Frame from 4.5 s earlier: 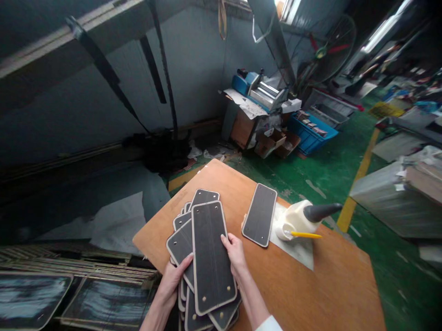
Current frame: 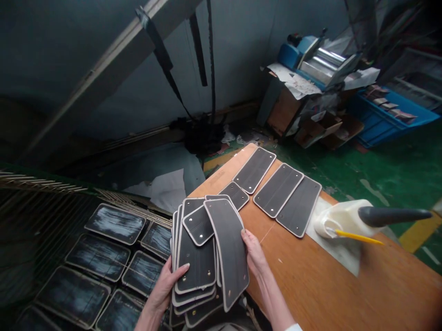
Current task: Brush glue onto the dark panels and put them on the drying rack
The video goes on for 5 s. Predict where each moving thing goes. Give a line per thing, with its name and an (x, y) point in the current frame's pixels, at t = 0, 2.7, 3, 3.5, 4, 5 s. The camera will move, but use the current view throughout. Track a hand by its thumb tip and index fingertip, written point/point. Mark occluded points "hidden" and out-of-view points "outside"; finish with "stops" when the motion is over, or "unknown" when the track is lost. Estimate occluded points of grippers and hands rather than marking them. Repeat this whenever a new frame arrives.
dark panel with beige trim: (229, 250) (228, 232) stops
dark panel with beige trim: hidden (187, 285) (217, 292) outside outside outside
stack of dark panels: (195, 257) (172, 288) (198, 294) (267, 325) outside outside
left hand: (189, 263)/(185, 250) (171, 309)/(160, 283) (197, 315)/(186, 281) outside/(254, 292) outside outside
right hand: (241, 230)/(234, 233) (265, 267)/(261, 277) (269, 270)/(266, 280) (297, 326)/(292, 311) outside (297, 326)/outside

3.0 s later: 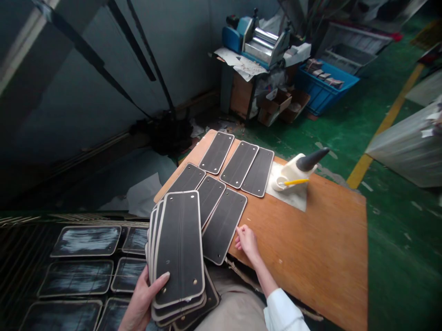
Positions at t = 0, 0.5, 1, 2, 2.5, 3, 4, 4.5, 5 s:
dark panel with beige trim: (180, 246) (235, 240) (274, 255) (261, 244) stops
dark panel with beige trim: hidden hidden (308, 324) outside (314, 310) (355, 326) (406, 297) stops
dark panel with beige trim: hidden hidden hidden hidden hidden (273, 266) (294, 253) (314, 272) (313, 250)
dark panel with beige trim: hidden hidden hidden hidden hidden hidden (253, 284) (278, 292) (315, 303)
stack of dark panels: (174, 260) (229, 258) (261, 302) (238, 308) (261, 297) (286, 318) (257, 313) (284, 315) (322, 328)
left hand: (171, 272)/(163, 256) (231, 265)/(219, 242) (263, 279)/(256, 272) (234, 299)/(225, 281) (266, 285)/(258, 268) (292, 298)/(281, 281) (258, 290)/(246, 276) (284, 291)/(272, 276) (325, 298)/(308, 284)
right hand: (236, 226)/(237, 235) (250, 251)/(251, 245) (284, 269)/(279, 263) (264, 258)/(269, 268) (280, 273)/(281, 275) (319, 293)/(310, 281) (316, 271)/(310, 267) (342, 290)/(336, 288) (350, 304)/(345, 295)

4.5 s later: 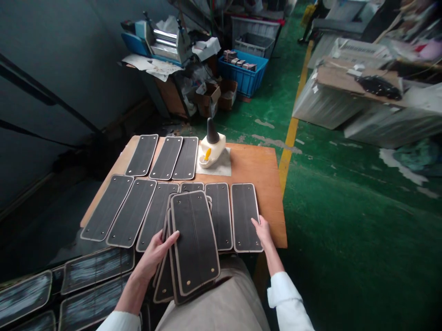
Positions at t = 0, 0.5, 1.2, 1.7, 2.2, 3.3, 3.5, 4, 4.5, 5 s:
dark panel with beige trim: (245, 217) (242, 205) stops
dark panel with beige trim: (195, 241) (226, 235) (283, 216) (280, 217) (245, 199) stops
dark panel with beige trim: hidden hidden (246, 237) (252, 232) (254, 215) (145, 253) (142, 254) (143, 234) (153, 217) (157, 216)
stack of dark panels: (185, 252) (215, 246) (238, 239) (245, 234) (250, 217) (151, 260) (147, 260) (146, 240) (153, 224) (157, 223)
left hand: (179, 234)/(180, 231) (212, 224)/(211, 223) (235, 219)/(230, 216) (241, 211)/(234, 210) (253, 208)/(244, 206) (120, 314)/(134, 284) (117, 311)/(134, 286) (133, 261)/(149, 255) (150, 239)/(154, 241) (154, 243)/(152, 247)
right hand: (252, 217)/(253, 219) (245, 222)/(249, 219) (290, 215)/(290, 221) (283, 212)/(284, 213) unknown

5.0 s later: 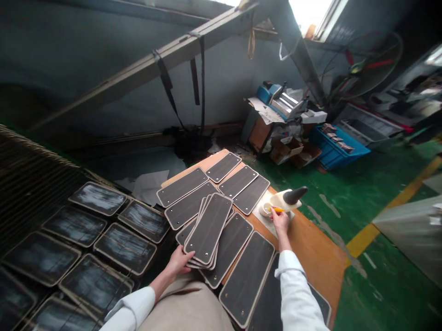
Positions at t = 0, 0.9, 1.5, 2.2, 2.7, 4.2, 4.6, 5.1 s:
yellow-handled glue brush: (276, 211) (274, 221) (279, 220) (280, 226) (271, 222) (227, 211) (210, 262) (225, 206)
left hand: (195, 250)/(190, 250) (190, 248)/(183, 251) (190, 246)/(183, 252) (188, 248)/(182, 253) (189, 246)/(183, 252) (185, 244)/(182, 247) stops
right hand: (272, 207)/(273, 208) (268, 219)/(268, 217) (273, 212)/(276, 215) (280, 220)/(281, 225) (267, 219)/(267, 216) (221, 209)/(220, 208) (205, 258)/(202, 257) (218, 204)/(217, 203)

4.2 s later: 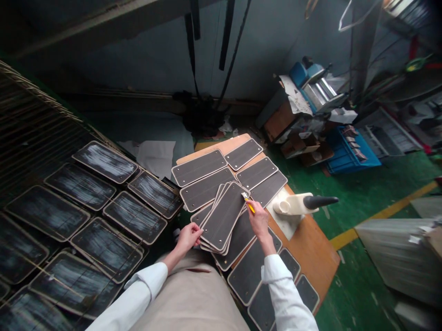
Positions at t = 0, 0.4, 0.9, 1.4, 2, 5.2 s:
dark panel with beige trim: (224, 215) (225, 215) (224, 215) (225, 214) (225, 215) (53, 173)
yellow-handled glue brush: (250, 206) (230, 253) (248, 200) (222, 256) (228, 218) hidden
left hand: (203, 229)/(200, 232) (204, 229)/(200, 233) (205, 230)/(200, 233) (205, 230)/(200, 233) (205, 230)/(200, 232) (39, 189)/(38, 193)
right hand: (248, 205)/(246, 202) (230, 253)/(225, 250) (245, 199)/(243, 197) (222, 252)/(218, 249) (228, 219)/(225, 216) unknown

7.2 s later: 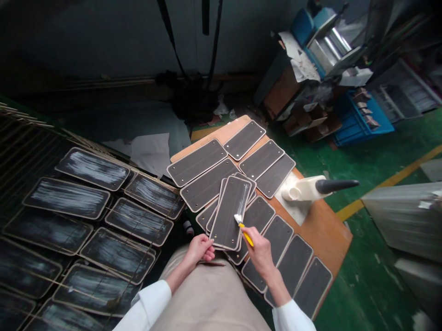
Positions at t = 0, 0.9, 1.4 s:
yellow-handled glue brush: (245, 234) (235, 241) (241, 197)
right hand: (245, 235)/(240, 231) (235, 242)/(231, 239) (239, 197)/(236, 192)

